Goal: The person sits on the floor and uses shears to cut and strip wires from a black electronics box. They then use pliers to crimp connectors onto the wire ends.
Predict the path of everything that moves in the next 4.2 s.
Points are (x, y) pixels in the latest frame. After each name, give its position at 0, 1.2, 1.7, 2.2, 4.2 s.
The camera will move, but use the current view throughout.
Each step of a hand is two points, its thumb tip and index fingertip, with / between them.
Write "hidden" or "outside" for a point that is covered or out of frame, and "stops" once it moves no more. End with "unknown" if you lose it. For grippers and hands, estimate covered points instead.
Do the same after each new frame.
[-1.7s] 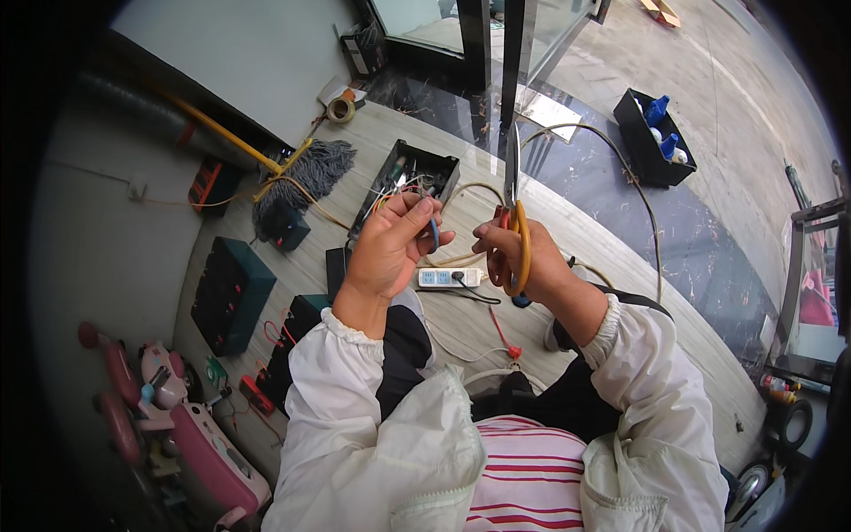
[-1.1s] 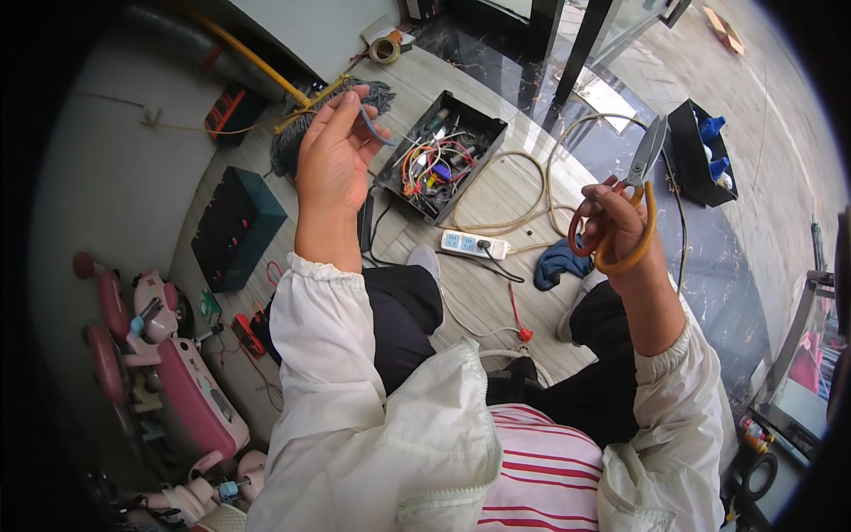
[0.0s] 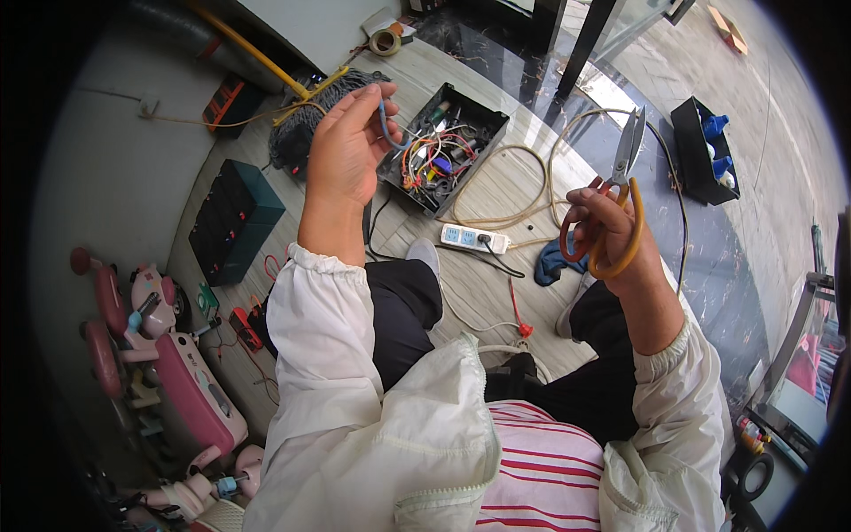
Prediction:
scissors with orange and red handles: (614, 192) (607, 194) (605, 195) (603, 195) (597, 196)
right hand: (590, 192)/(573, 199) (580, 195)/(568, 206) (579, 197)/(568, 207) (578, 197)/(566, 210) (572, 204)/(562, 219)

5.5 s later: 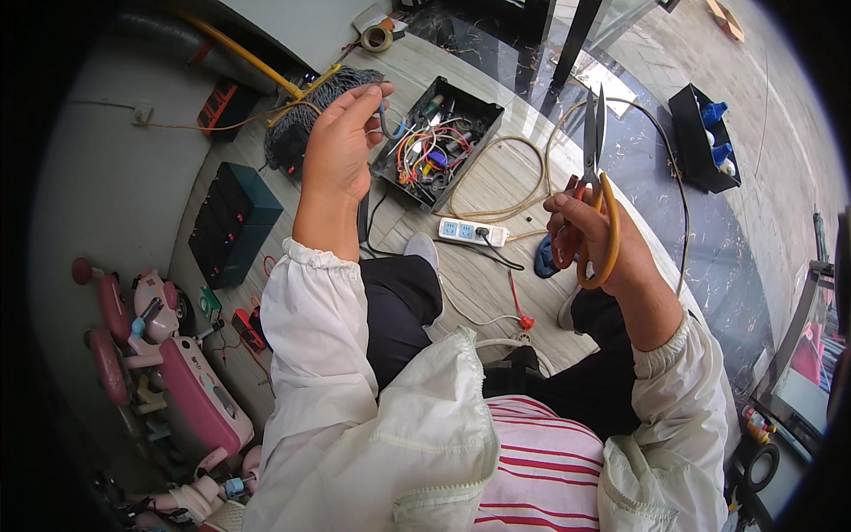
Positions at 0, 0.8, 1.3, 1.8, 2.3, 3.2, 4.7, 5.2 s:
scissors with orange and red handles: (590, 186) (594, 186) (599, 183) (600, 182) (624, 160) hidden (588, 127) (591, 131)
short blue wire: (383, 118) (384, 123) (386, 119) (383, 117) hidden hidden (299, 196) (304, 221)
left hand: (373, 89)/(386, 86) (375, 90)/(386, 85) (378, 90)/(388, 86) (377, 88)/(385, 85) (440, 48)/(445, 47) (508, 33)/(517, 39) (276, 174)/(283, 165) (283, 201)/(291, 192)
right hand: (564, 197)/(555, 216) (567, 195)/(560, 223) (570, 193)/(562, 224) (572, 191)/(563, 222) (593, 164)/(580, 172) (508, 30)/(534, 26) (555, 139)/(536, 153) (549, 149)/(540, 150)

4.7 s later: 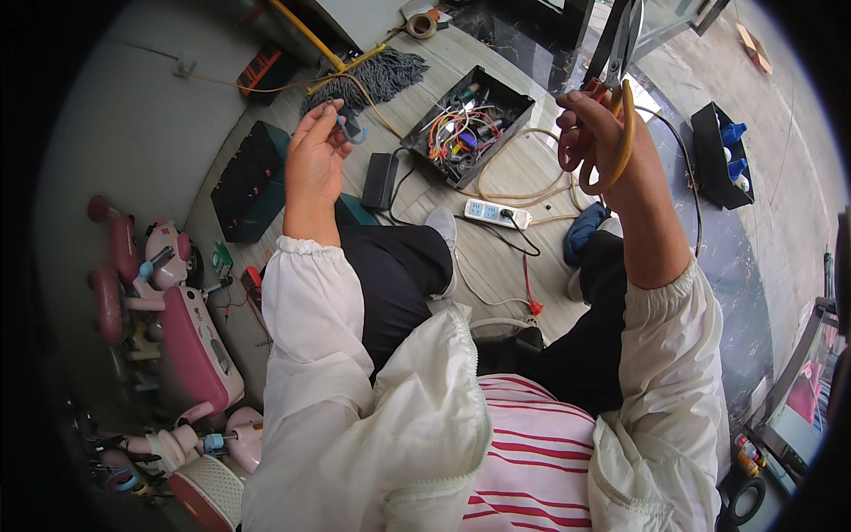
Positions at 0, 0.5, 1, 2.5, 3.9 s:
scissors with orange and red handles: (609, 90) (611, 94) (608, 90) (598, 105) (588, 106)
short blue wire: (346, 132) (346, 156) (370, 142) hidden hidden
left hand: (329, 108)/(336, 102) (330, 133)/(339, 127) (362, 120)/(371, 119) (478, 166)/(480, 159) (476, 142)/(474, 128)
right hand: (582, 94)/(565, 112) (576, 102)/(569, 110) (574, 96)/(563, 106) (579, 111)/(574, 138) (568, 113)/(562, 139)

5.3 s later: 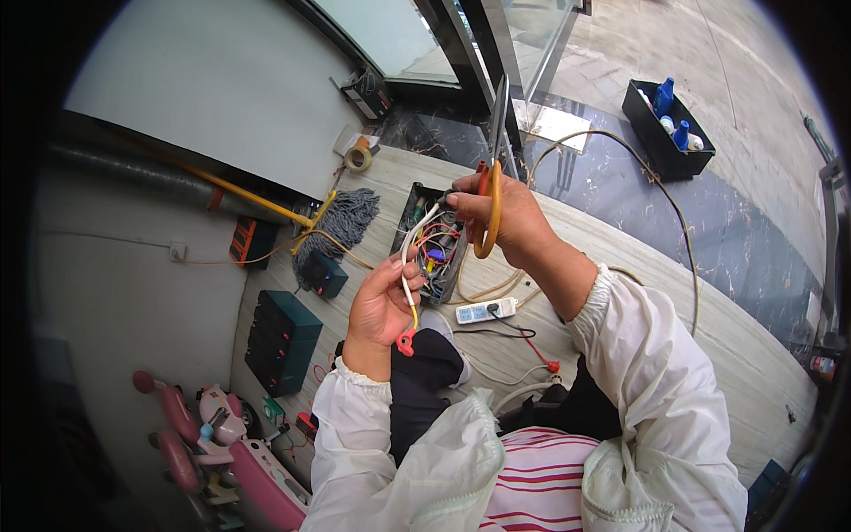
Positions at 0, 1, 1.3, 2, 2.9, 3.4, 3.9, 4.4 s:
scissors with orange and red handles: (492, 170) (501, 178) (499, 180) (500, 181) (475, 215) (443, 276) (449, 275) (450, 275)
white cable with red terminal cap: (404, 259) (407, 262) (409, 264) (412, 267) (373, 248) (355, 250) (362, 254) (365, 259)
right hand: (457, 193)/(457, 196) (467, 191)/(468, 201) (465, 194)/(466, 204) (467, 197)/(467, 203) (446, 231)/(448, 242) (421, 299)/(422, 304) stops

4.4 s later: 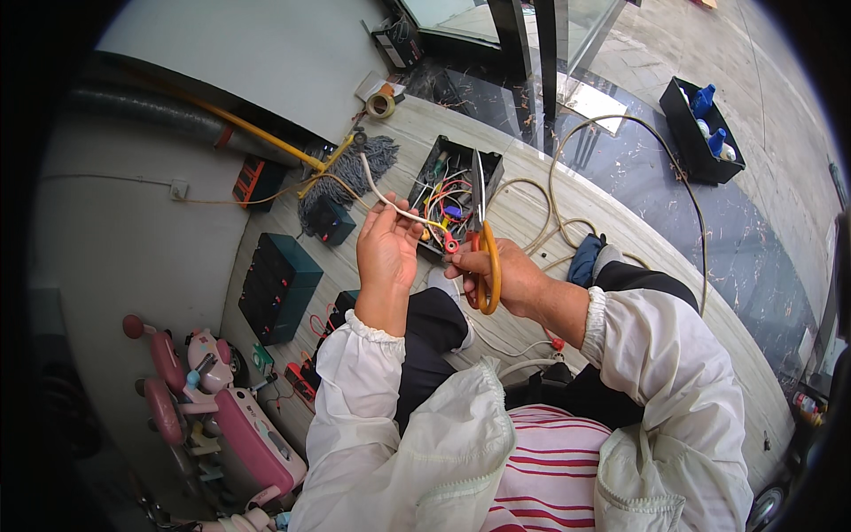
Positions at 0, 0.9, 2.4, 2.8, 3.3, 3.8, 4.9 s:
scissors with orange and red handles: (483, 233) (499, 231) (534, 154) (627, 158) (637, 211) (629, 198) hidden
white cable with red terminal cap: (391, 203) (405, 220) (431, 187) (501, 169) (523, 216) (520, 195) hidden
left hand: (390, 205)/(392, 195) (376, 203)/(386, 196) (375, 177)/(404, 180) (426, 162)/(454, 157) (466, 217)/(485, 224) (483, 217)/(493, 221) (503, 22)/(504, 46)
right hand: (456, 256)/(453, 260) (466, 253)/(468, 257) (501, 195)/(495, 199) (597, 168)/(592, 200) (605, 225)/(606, 239) (603, 194)/(605, 209) unknown

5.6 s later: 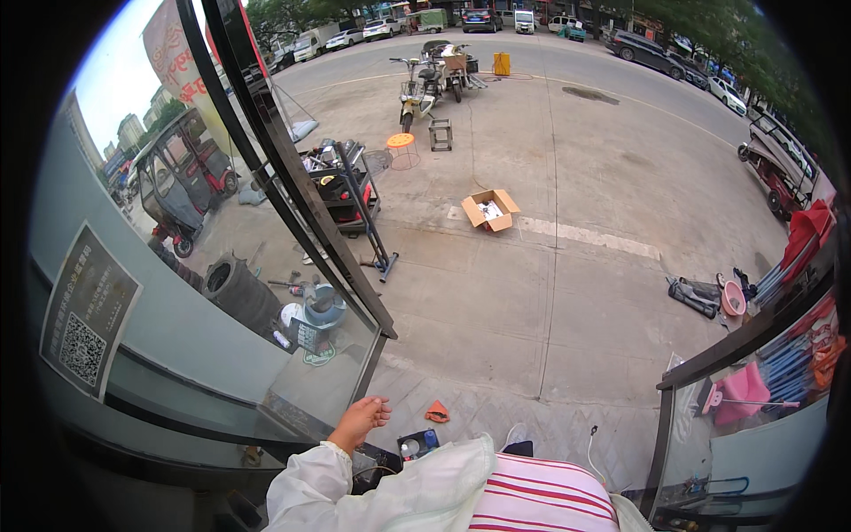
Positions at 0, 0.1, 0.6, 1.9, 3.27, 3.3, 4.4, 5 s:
scissors with orange and red handles: (563, 418) (567, 388) (571, 267) (415, 114) (359, 178) (357, 180) (364, 177) (404, 174)
white cable with red terminal cap: (590, 459) (598, 424) (542, 251) (404, 123) (353, 138) (352, 138) hidden hidden
black tray of wires and connectors: hidden hidden hidden (334, 188) (334, 188) (334, 188) (349, 190) (385, 183)
left hand: (376, 401)/(385, 402) (372, 398)/(378, 399) (372, 363)/(376, 365) (403, 127)/(404, 127) (349, 142)/(347, 144) stops
right hand: (605, 472)/(602, 476) (612, 439)/(608, 443) (566, 263)/(563, 268) (411, 116)/(412, 118) (358, 179)/(360, 180) (356, 181)/(358, 182) (363, 178)/(363, 179) (403, 176)/(403, 177)

